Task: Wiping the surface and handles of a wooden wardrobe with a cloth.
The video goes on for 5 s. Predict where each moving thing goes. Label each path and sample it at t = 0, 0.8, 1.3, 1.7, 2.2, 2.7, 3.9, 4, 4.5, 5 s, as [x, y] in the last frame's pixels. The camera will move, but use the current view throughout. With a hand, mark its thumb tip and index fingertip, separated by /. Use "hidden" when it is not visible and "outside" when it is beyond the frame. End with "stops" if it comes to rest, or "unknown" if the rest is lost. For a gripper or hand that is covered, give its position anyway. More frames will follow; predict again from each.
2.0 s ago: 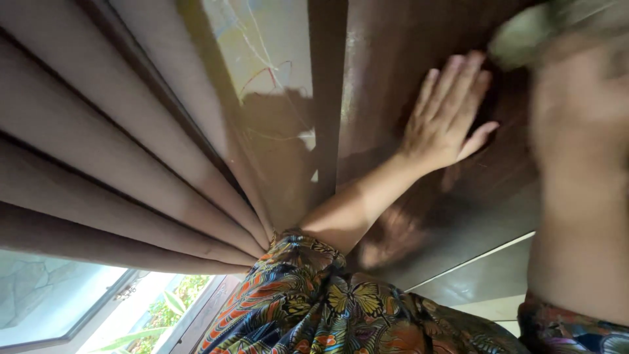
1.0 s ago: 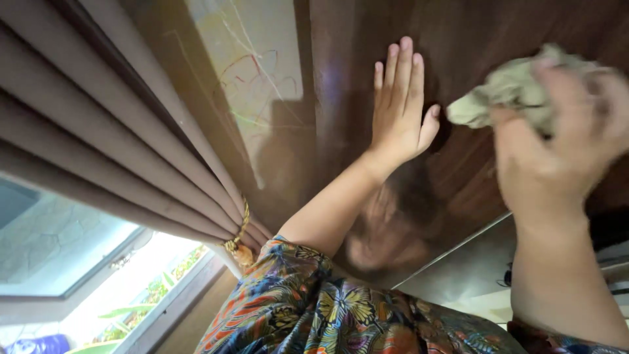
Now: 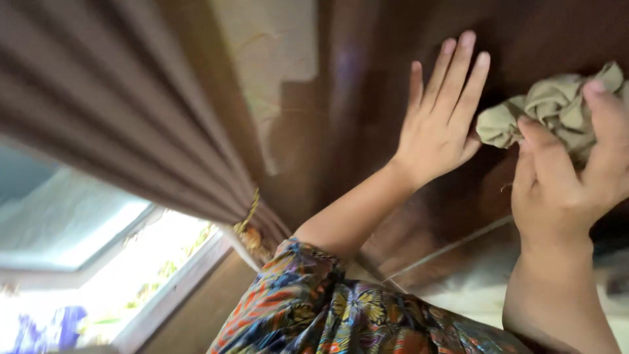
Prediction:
crumpled beige cloth: [555, 108] [627, 194] [598, 212] outside outside outside outside outside outside outside
left hand: [475, 117]/[478, 53] [551, 188]/[577, 144] [535, 212]/[561, 184] outside outside outside outside outside outside outside
right hand: [534, 136]/[533, 128] outside [580, 234]/[590, 219] outside outside outside outside outside outside outside

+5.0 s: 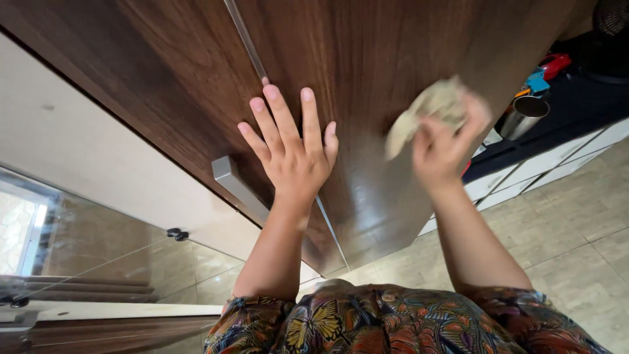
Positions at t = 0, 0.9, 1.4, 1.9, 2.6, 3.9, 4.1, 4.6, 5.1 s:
crumpled beige cloth: [432, 110] [464, 68] [510, 51] [520, 73] [485, 41] [280, 63] [362, 109] [269, 85] [282, 157]
left hand: [330, 118]/[305, 89] [331, 122]/[304, 93] [323, 124]/[294, 94] [347, 118]/[322, 78] [364, 87]/[359, 46] [326, 79]/[325, 68] [380, 135]/[391, 125] [312, 94]/[299, 80] [308, 156]/[309, 159]
right hand: [422, 123]/[423, 116] [440, 99]/[446, 84] [479, 76]/[493, 59] [500, 90]/[515, 72] [462, 69]/[470, 51] [417, 99]/[446, 50] [419, 102]/[448, 53] [424, 104]/[451, 58] [428, 106]/[458, 65]

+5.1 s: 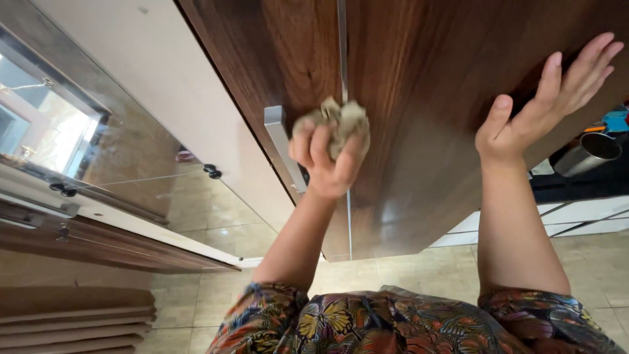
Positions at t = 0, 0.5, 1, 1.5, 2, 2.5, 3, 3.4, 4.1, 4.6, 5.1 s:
crumpled beige cloth: [336, 128] [372, 155] [383, 105] [322, 109] [304, 134] [356, 135] [415, 102] [383, 113] [354, 132] [349, 155] [338, 162]
left hand: [361, 132]/[364, 134] [389, 162]/[400, 161] [399, 131]/[409, 123] [357, 123]/[349, 123] [335, 140]/[331, 141] [376, 148]/[387, 146] [426, 130]/[441, 118] [407, 129]/[415, 125] [378, 150]/[386, 145] [362, 170]/[372, 165] [350, 177]/[362, 173]
right hand: [505, 98]/[555, 55] [496, 100]/[542, 61] [454, 101]/[476, 62] [420, 123]/[425, 93] [438, 121]/[449, 86] [442, 133]/[470, 81] [439, 160]/[496, 90] [433, 164]/[498, 92] [415, 166]/[457, 108] [427, 158]/[463, 108] [423, 147]/[441, 111]

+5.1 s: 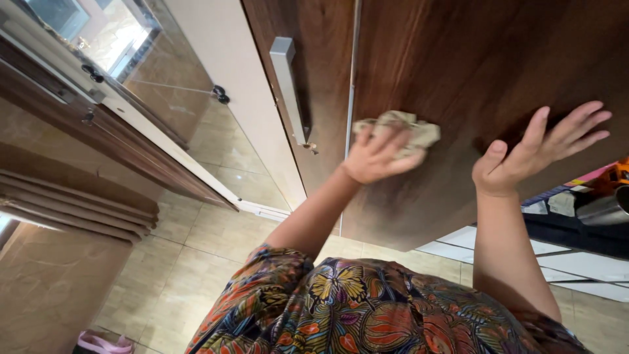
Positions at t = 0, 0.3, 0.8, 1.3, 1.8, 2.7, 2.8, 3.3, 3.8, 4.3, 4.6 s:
crumpled beige cloth: [399, 134] [382, 90] [347, 111] [343, 144] [266, 98] [253, 44] [248, 9] [235, 10] [265, 93] [281, 137] [265, 98]
left hand: [406, 153]/[421, 153] [406, 111]/[409, 107] [366, 117]/[365, 109] [361, 152]/[358, 149] [285, 108]/[273, 96] [282, 50]/[259, 28] [277, 20]/outside [265, 19]/outside unknown
right hand: [501, 144]/[543, 109] [502, 144]/[546, 109] [507, 143]/[552, 110] [415, 128]/[428, 95] [331, 83]/[327, 44] [327, 90]/[324, 52] [327, 91]/[323, 53] [326, 96]/[320, 57] [328, 100]/[317, 63] [329, 106]/[321, 74] [332, 123]/[324, 91]

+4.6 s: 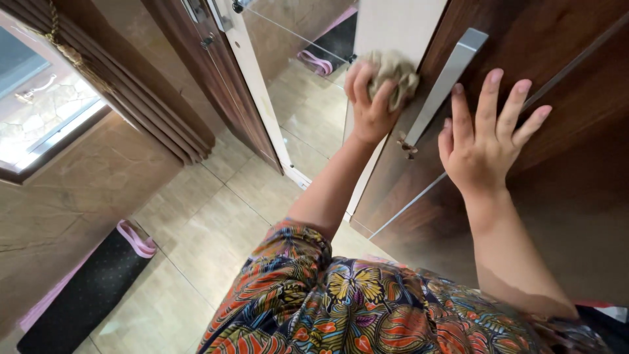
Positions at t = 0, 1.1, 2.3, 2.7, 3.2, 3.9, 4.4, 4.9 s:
crumpled beige cloth: [386, 79] [392, 116] outside outside [597, 101] [540, 128] [557, 43] [515, 115]
left hand: [402, 92]/[391, 82] [407, 123]/[408, 116] outside outside [598, 132]/outside [542, 144]/[559, 141] [594, 56]/[602, 47] [528, 132]/[539, 130]
right hand: [451, 127]/[459, 91] [457, 129]/[457, 96] outside outside outside outside outside outside

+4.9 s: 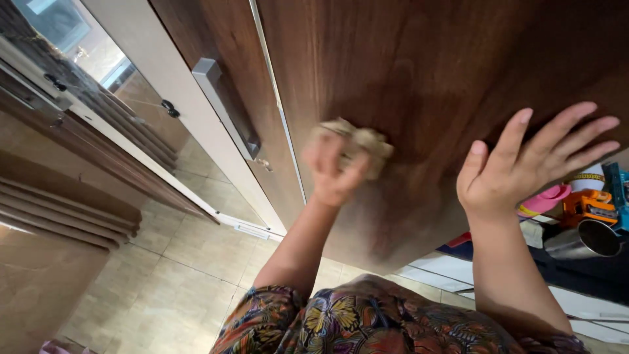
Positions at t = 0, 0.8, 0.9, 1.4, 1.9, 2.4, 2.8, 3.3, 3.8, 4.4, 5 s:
crumpled beige cloth: [352, 148] [334, 108] [345, 86] [362, 142] [415, 135] [375, 119] [404, 174] [455, 120] [362, 113] [362, 163] [354, 175]
left hand: [370, 157]/[369, 157] [351, 122]/[361, 108] [362, 101]/[371, 85] [379, 159]/[384, 152] [429, 153]/[451, 143] [401, 133]/[405, 125] [419, 191]/[431, 189] [477, 147]/[496, 131] [385, 131]/[390, 120] [372, 181]/[383, 181] [363, 189]/[376, 186]
right hand: [487, 146]/[526, 109] [473, 127]/[509, 93] [472, 121]/[508, 87] [488, 110]/[518, 77] [500, 149]/[555, 127] [472, 182]/[540, 147] [457, 209]/[553, 168] [482, 217]/[575, 169] [455, 192]/[497, 151] [445, 184]/[486, 149] [440, 184]/[474, 150]

